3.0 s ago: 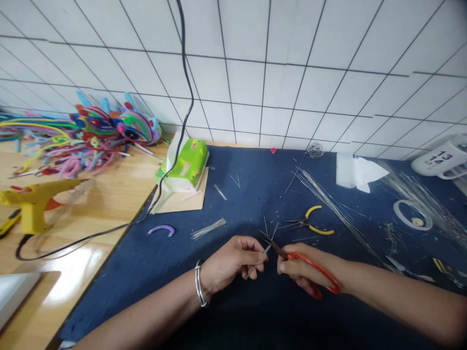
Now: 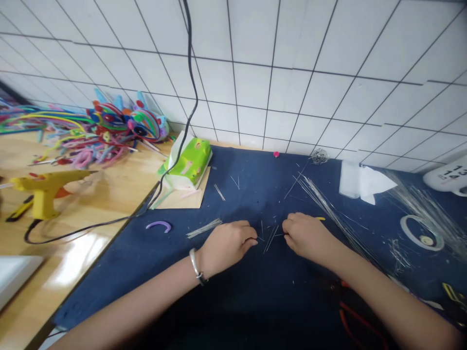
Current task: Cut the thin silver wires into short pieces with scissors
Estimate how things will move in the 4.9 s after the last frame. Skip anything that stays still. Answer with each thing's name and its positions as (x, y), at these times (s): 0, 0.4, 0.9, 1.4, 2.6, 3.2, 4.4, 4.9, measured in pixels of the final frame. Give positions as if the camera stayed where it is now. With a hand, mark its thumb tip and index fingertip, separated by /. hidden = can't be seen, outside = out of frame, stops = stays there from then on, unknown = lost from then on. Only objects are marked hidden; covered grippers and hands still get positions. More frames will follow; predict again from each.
small bunch of short wire pieces: (270, 236) (274, 232) (275, 229) (265, 235) (264, 221) (247, 223) (267, 219) (265, 192)
left hand: (256, 239)/(257, 241) (276, 243)/(269, 234) (273, 241)/(270, 240) (266, 244)/(267, 244) (261, 219)/(264, 222) (227, 202)/(254, 203) (261, 223)/(264, 224) (261, 275)/(268, 279)
right hand: (288, 234)/(289, 235) (290, 240)/(287, 234) (297, 232)/(293, 233) (292, 238)/(290, 236) (265, 213)/(262, 218) (242, 226)/(240, 230) (270, 213)/(266, 216) (265, 188)/(263, 191)

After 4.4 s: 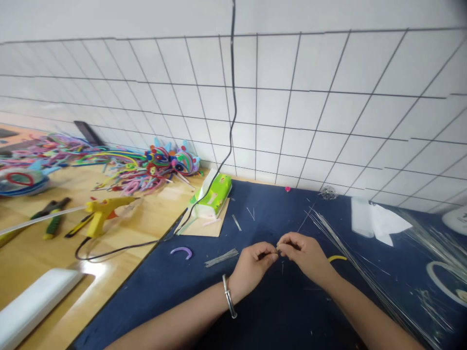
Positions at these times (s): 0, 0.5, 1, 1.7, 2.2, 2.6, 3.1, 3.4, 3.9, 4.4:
small bunch of short wire pieces: (279, 253) (277, 225) (243, 222) (239, 222) stops
bundle of long silver wires: (347, 253) (347, 253) (347, 253) (347, 253) (347, 253) (347, 253) (347, 253) (347, 253) (343, 250) (366, 279)
left hand: (275, 256)/(278, 258) (276, 312)/(283, 318) (276, 329)/(279, 328) (276, 331)/(279, 327) (276, 329)/(279, 329) (281, 327)/(285, 328) (284, 329)/(288, 332) (283, 336)/(286, 338) (280, 338)/(285, 339) (285, 329)/(289, 338)
right hand: (283, 246)/(279, 249) (278, 222)/(276, 225) (237, 217)/(240, 220) (240, 218)/(244, 221) (245, 214)/(249, 220) (312, 215)/(314, 221) (301, 220)/(304, 217) (302, 223)/(306, 219) (329, 253)/(324, 237) (364, 286)/(369, 264)

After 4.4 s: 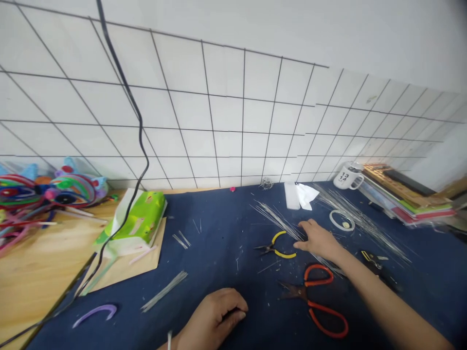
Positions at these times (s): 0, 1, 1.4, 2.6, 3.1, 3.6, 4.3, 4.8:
bundle of long silver wires: (301, 238) (297, 217) (303, 219) (309, 176) (295, 198) (295, 214) (279, 211) (290, 215)
right hand: (298, 244)/(300, 227) (301, 222)/(299, 219) (312, 223)/(309, 223) (294, 200)/(291, 202) (297, 205)/(299, 205) (299, 220)/(300, 215) (265, 203)/(265, 197) (299, 218)/(297, 217)

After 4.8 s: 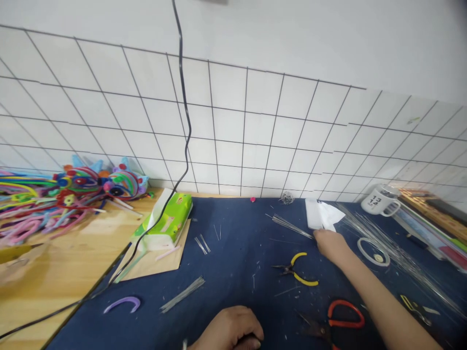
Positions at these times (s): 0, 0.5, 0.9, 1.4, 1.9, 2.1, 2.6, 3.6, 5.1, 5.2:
thin bunch of a few long silver wires: hidden hidden hidden (325, 230) (328, 216) (329, 213) (326, 208) (261, 234) (256, 227) (258, 231)
left hand: (260, 342)/(263, 346) (262, 342)/(265, 345) (262, 341)/(265, 345) (260, 343)/(263, 347) (260, 340)/(264, 345) (260, 340)/(265, 345) (260, 339)/(264, 344) (257, 340)/(262, 343) (245, 275)/(254, 278) (246, 277)/(255, 284)
right hand: (322, 242)/(319, 241) (323, 240)/(321, 239) (325, 239)/(323, 239) (330, 236)/(325, 233) (323, 225)/(321, 222) (323, 224)/(320, 221) (314, 229)/(310, 226) (279, 239)/(280, 241) (246, 259)/(241, 255) (246, 266)/(240, 265)

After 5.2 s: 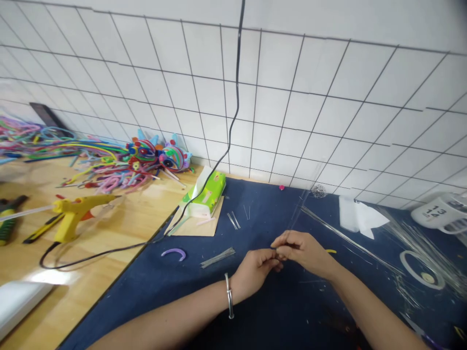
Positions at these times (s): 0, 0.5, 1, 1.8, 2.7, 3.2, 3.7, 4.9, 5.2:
thin bunch of a few long silver wires: (293, 219) (326, 165) (311, 185) (301, 219) (304, 232) (292, 237) (282, 236) (274, 231) (276, 234)
left hand: (278, 260)/(286, 268) (279, 267)/(283, 254) (282, 269)/(288, 269) (282, 269)/(282, 272) (280, 290)/(282, 292) (278, 290)/(281, 288) (276, 284)/(276, 284) (271, 268)/(272, 270) (273, 271)/(276, 272)
right hand: (281, 249)/(274, 247) (290, 199)/(286, 199) (282, 202)/(280, 204) (285, 248)/(281, 249) (293, 248)/(291, 253) (283, 248)/(286, 255) (290, 257)/(284, 257) (298, 320)/(285, 314) (326, 281)/(319, 275)

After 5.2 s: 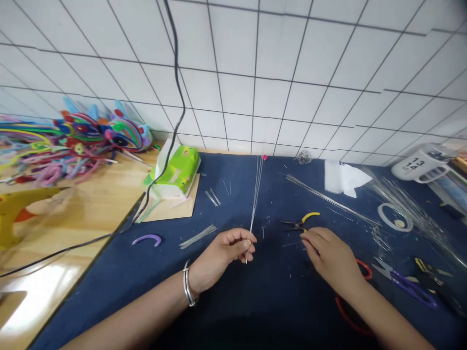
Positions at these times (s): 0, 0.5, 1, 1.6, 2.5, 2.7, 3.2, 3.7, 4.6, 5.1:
thin bunch of a few long silver wires: (255, 204) (255, 209) (251, 211) (250, 210) (234, 200) (234, 201) (241, 201) (236, 205) (250, 202) (273, 212)
single short wire piece: (293, 244) (293, 244) (290, 240) (263, 254) (257, 260) (257, 239) (251, 248) (245, 253) hidden hidden
left hand: (252, 240)/(256, 241) (255, 248)/(258, 246) (253, 248)/(257, 246) (252, 249)/(256, 249) (241, 236)/(246, 234) (243, 237)/(247, 235) (252, 247)/(254, 248) (243, 237)/(246, 238) (250, 246)/(252, 252) (258, 261)/(259, 266)
right hand: (308, 241)/(302, 236) (312, 252)/(298, 248) (302, 250)/(291, 242) (266, 252)/(266, 250) (262, 260)/(263, 262) (260, 249)/(261, 254) (254, 255)/(255, 259) (251, 265)/(249, 266) (254, 265)/(258, 265) (263, 246)/(261, 249)

